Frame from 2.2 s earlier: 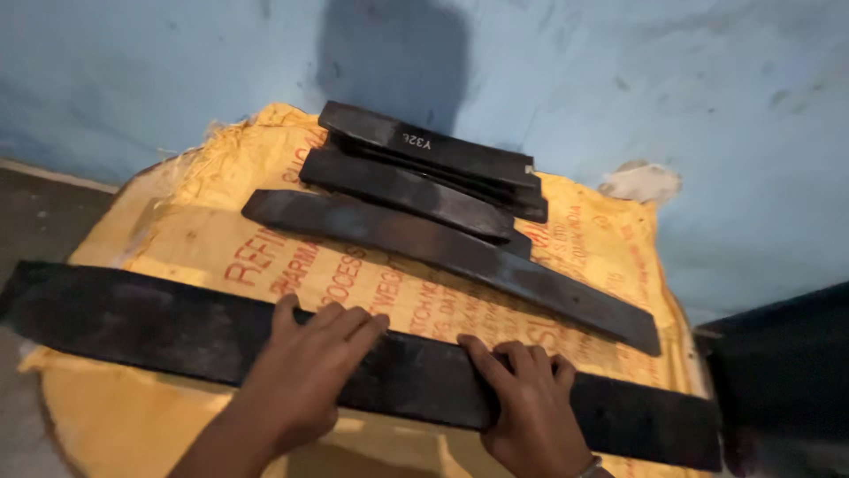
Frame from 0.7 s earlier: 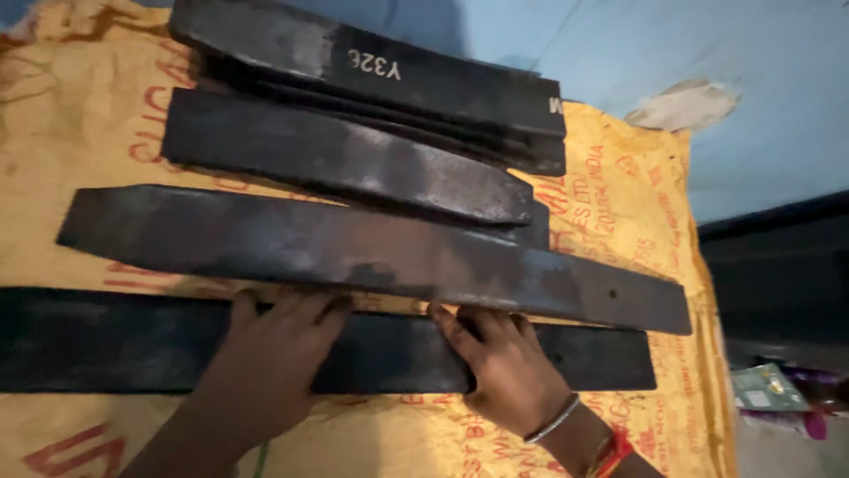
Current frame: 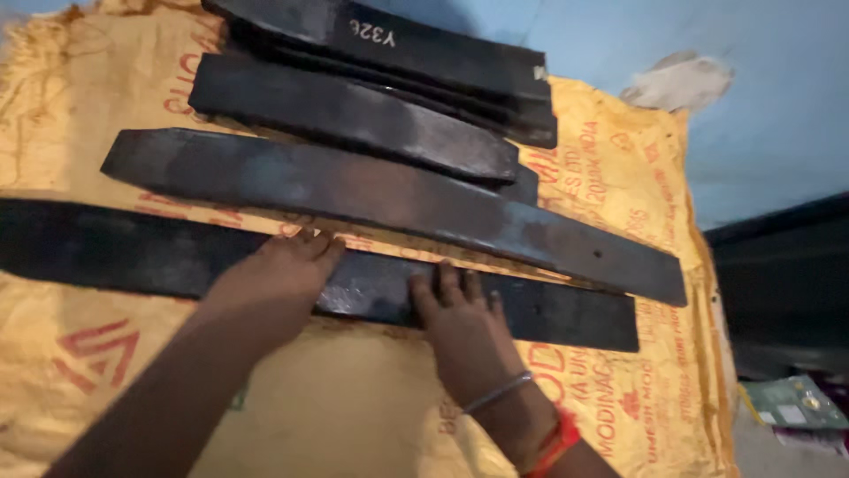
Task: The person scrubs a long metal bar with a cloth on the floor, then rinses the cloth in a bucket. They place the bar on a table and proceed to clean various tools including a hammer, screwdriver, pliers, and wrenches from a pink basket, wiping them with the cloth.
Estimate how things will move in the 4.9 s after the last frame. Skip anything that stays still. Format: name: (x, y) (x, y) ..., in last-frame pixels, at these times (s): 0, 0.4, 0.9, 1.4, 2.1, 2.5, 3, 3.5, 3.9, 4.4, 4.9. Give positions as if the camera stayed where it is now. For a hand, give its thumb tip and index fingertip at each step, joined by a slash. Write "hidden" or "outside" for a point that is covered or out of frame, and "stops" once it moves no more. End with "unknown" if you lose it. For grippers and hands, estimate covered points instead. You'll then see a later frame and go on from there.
long black metal bar: (299, 276) (229, 235) hidden hidden hidden hidden hidden hidden hidden hidden hidden
metal hammer: hidden hidden hidden (413, 425) (413, 425) (413, 425) (413, 425) (433, 401) (438, 403) outside outside
left hand: (301, 286)/(343, 234) (369, 335)/(364, 269) outside outside outside outside outside outside outside outside outside
right hand: (445, 330)/(420, 271) (414, 346)/(392, 300) outside outside (279, 467)/(281, 449) outside/(356, 466) outside (417, 446)/(443, 430) (430, 438)/(438, 434) outside outside

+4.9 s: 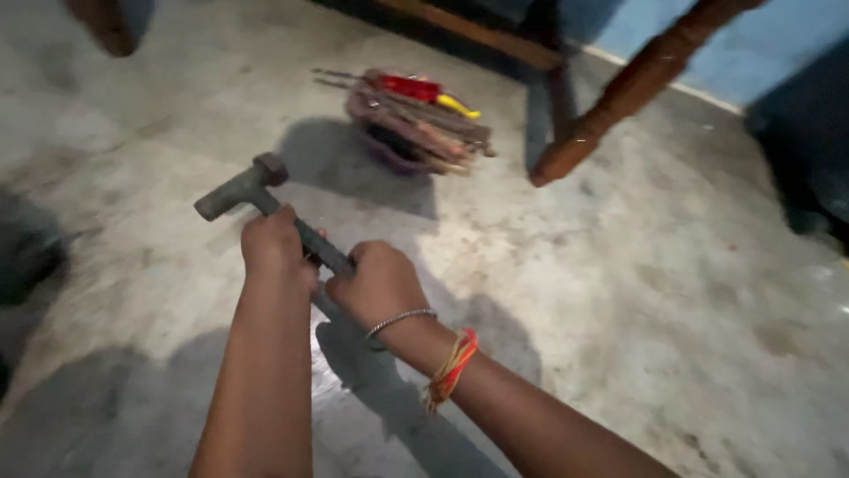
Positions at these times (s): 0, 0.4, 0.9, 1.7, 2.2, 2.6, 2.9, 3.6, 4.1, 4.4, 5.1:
metal hammer: (318, 248) (237, 243) (221, 206) (253, 220) (255, 259) (229, 312) (216, 326) (115, 357) (210, 295) (191, 308) (164, 307)
pink plastic basket: (409, 130) (409, 130) (409, 130) (394, 125) (393, 171) (367, 190) (353, 196) stops
left hand: (287, 204)/(291, 210) (194, 207)/(200, 201) (197, 183)/(209, 193) (255, 188)/(239, 178) (262, 200)/(250, 193) (256, 240)/(243, 227) (249, 197)/(239, 187) (199, 267)/(190, 253) (245, 266)/(225, 262) (232, 264)/(212, 269) (204, 268)/(187, 273)
right hand: (338, 288)/(355, 283) (261, 273)/(281, 266) (252, 235)/(273, 231) (370, 144)/(371, 139) (368, 206)/(371, 202) (341, 249)/(357, 225) (328, 215)/(337, 183) (232, 256)/(257, 232) (355, 226)/(369, 193) (357, 216)/(362, 202) (258, 252)/(281, 212)

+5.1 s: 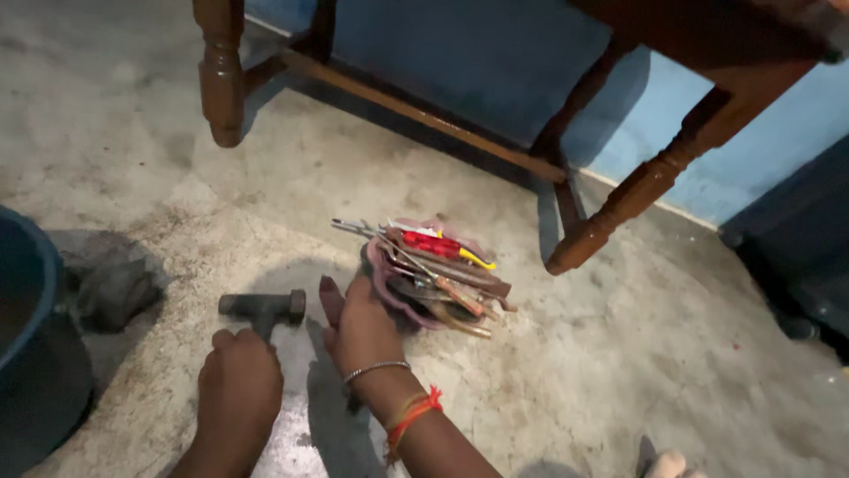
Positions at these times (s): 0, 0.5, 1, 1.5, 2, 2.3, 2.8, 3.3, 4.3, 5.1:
metal hammer: (248, 392) (246, 404) (234, 417) stops
flat rusty brown piece: (332, 305) (325, 344) (279, 322) (154, 71) (126, 23) stops
red-handled screwdriver: (422, 242) (422, 242) (422, 242) (422, 242) (422, 242) (417, 239) (351, 217) (272, 160) (380, 291) (386, 283)
thin wooden-handled screwdriver: (435, 278) (435, 278) (435, 278) (435, 278) (435, 278) (435, 278) (435, 278) (435, 278) (435, 278) (451, 236)
left hand: (272, 351)/(253, 356) (263, 355)/(243, 355) (222, 302)/(214, 285) (248, 234)/(222, 197) (383, 289)/(389, 244) (396, 294)/(392, 248) (347, 220)/(369, 249) (311, 188)/(315, 188) (383, 315)/(365, 300) (383, 311)/(371, 298)
right hand: (332, 334)/(356, 295) (312, 328)/(329, 328) (257, 308)/(262, 314) (244, 129)/(283, 106) (433, 264)/(435, 237) (441, 258)/(442, 236) (368, 247)/(390, 245) (387, 238)/(403, 220) (444, 290)/(461, 249) (453, 264)/(453, 258)

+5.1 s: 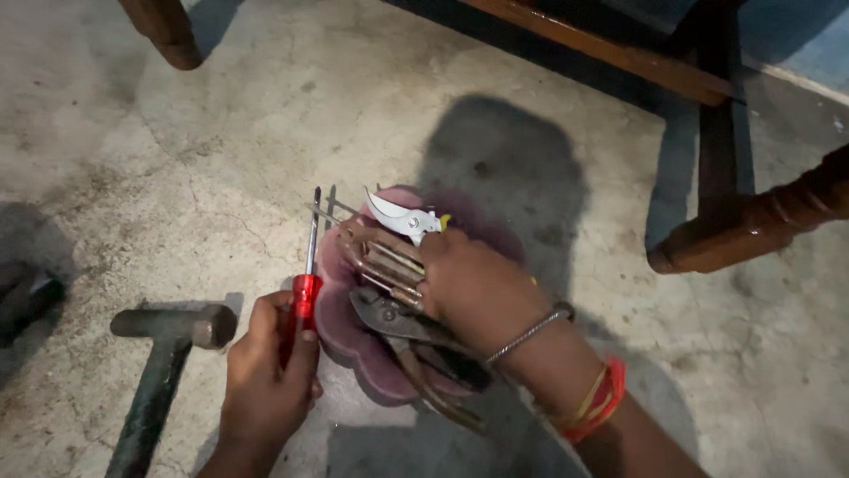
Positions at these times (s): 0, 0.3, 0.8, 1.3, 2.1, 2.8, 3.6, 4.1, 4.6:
red-handled screwdriver: (304, 299) (306, 291) (243, 339) (159, 447) (164, 466) stops
thin wooden-handled screwdriver: (385, 250) (376, 247) (196, 406) (245, 390) (207, 410) stops
rusty offset ring wrench: (444, 272) (443, 267) (219, 439) (255, 467) outside stops
bunch of long wrenches and pliers: (418, 316) (418, 316) (418, 316) (418, 316) (418, 316) (383, 296) (367, 362) (268, 427) (309, 406)
left hand: (314, 327)/(306, 304) (314, 319)/(307, 296) (265, 352)/(268, 322) (204, 454)/(187, 427) (330, 386)/(325, 370) (393, 316)/(404, 323) (335, 378)/(360, 367) (256, 464)/(267, 448) (299, 414)/(277, 401)
right hand: (425, 273)/(434, 258) (425, 280)/(424, 254) (257, 409)/(288, 379) (259, 412)/(294, 383) (419, 320)/(433, 261) (410, 326)/(428, 292) (358, 376)/(388, 308) (277, 434)/(304, 387) (316, 413)/(359, 379)

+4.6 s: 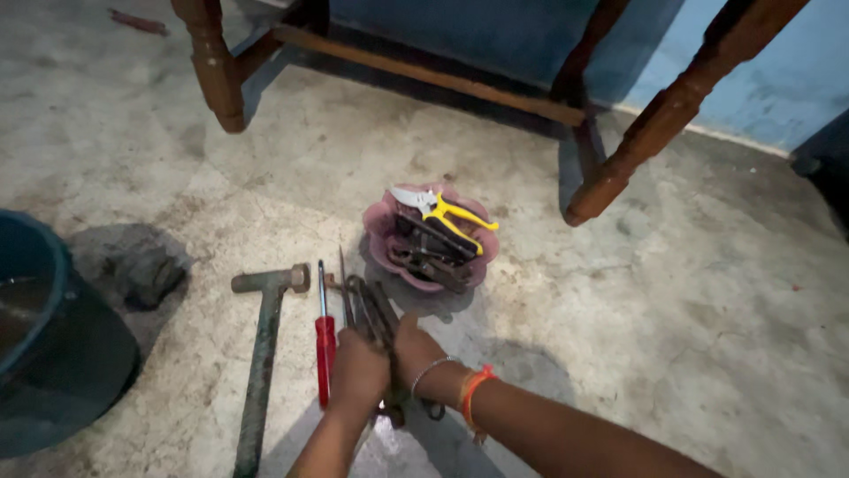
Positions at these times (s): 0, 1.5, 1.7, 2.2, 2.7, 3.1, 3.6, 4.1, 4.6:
yellow-handled pruning shears: (439, 210) (437, 206) (430, 216) (357, 217) (349, 323) (358, 313) stops
bunch of long wrenches and pliers: (381, 339) (410, 340) stops
long metal bolt: hidden hidden hidden (430, 229) (430, 229) (430, 229) (436, 226) (443, 223) (353, 232)
left hand: (380, 335)/(358, 338) (426, 269)/(427, 215) (417, 246)/(416, 203) (353, 227)/(346, 221) (345, 324)/(329, 308) (369, 302)/(353, 273) (432, 246)/(438, 221) (428, 238)/(442, 225) (350, 239)/(352, 250)
right hand: (382, 350)/(406, 325) (461, 227)/(461, 200) (448, 244)/(449, 225) (364, 249)/(362, 228) (425, 277)/(432, 250) (452, 240)/(452, 222) (458, 232)/(461, 222) (444, 237)/(453, 231) (456, 236)/(456, 239)

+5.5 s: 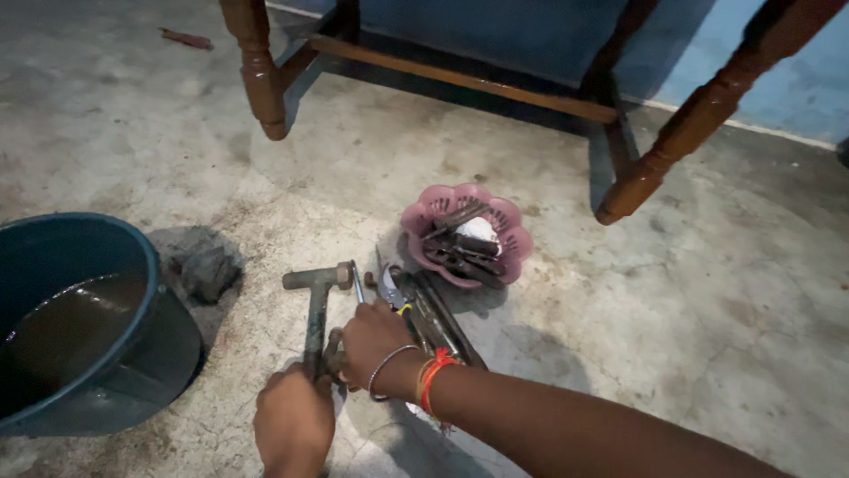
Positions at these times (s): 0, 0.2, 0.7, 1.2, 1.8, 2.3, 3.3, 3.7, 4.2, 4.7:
pink plastic basket: (466, 236) (466, 236) (466, 236) (466, 236) (479, 235) (474, 233) (483, 235) stops
red-handled screwdriver: (361, 299) (361, 299) (361, 299) (361, 299) (361, 299) (361, 299) (361, 299) (361, 299) (361, 299) (405, 363)
rusty offset ring wrench: (429, 386) (429, 386) (429, 386) (429, 386) hidden hidden hidden hidden (425, 377) (437, 368)
bunch of long wrenches and pliers: (438, 325) (438, 325) (438, 325) (438, 325) (438, 325) (438, 325) (438, 325) (438, 325) (439, 343) (443, 346)
long metal bolt: (329, 372) (326, 367) (334, 379) hidden hidden (329, 368) (329, 368) (329, 368) (337, 377) (347, 387)
small rusty metal socket: (337, 358) (344, 361) (364, 367) (364, 367) (364, 367) (364, 367) (364, 367) (364, 367) hidden hidden
bunch of small spanners: (462, 259) (462, 259) (455, 259) (457, 262) (450, 251) (486, 195) (471, 325) (462, 352) (458, 346) (459, 359)
left hand: (326, 377)/(305, 383) (336, 383)/(314, 382) (345, 389)/(330, 388) (391, 286)/(392, 262) (440, 256)/(435, 205) (434, 248)/(431, 227) (460, 291)/(449, 289) (441, 306)/(423, 324) (404, 297)/(398, 331) (383, 237)/(385, 274)
right hand: (339, 371)/(353, 351) (344, 372)/(359, 352) (430, 273)/(439, 245) (463, 288)/(439, 252) (455, 261)/(438, 228) (489, 209)/(484, 167) (464, 280)/(464, 242) (452, 326)/(452, 278) (450, 340)/(451, 292) (435, 347)/(434, 308)

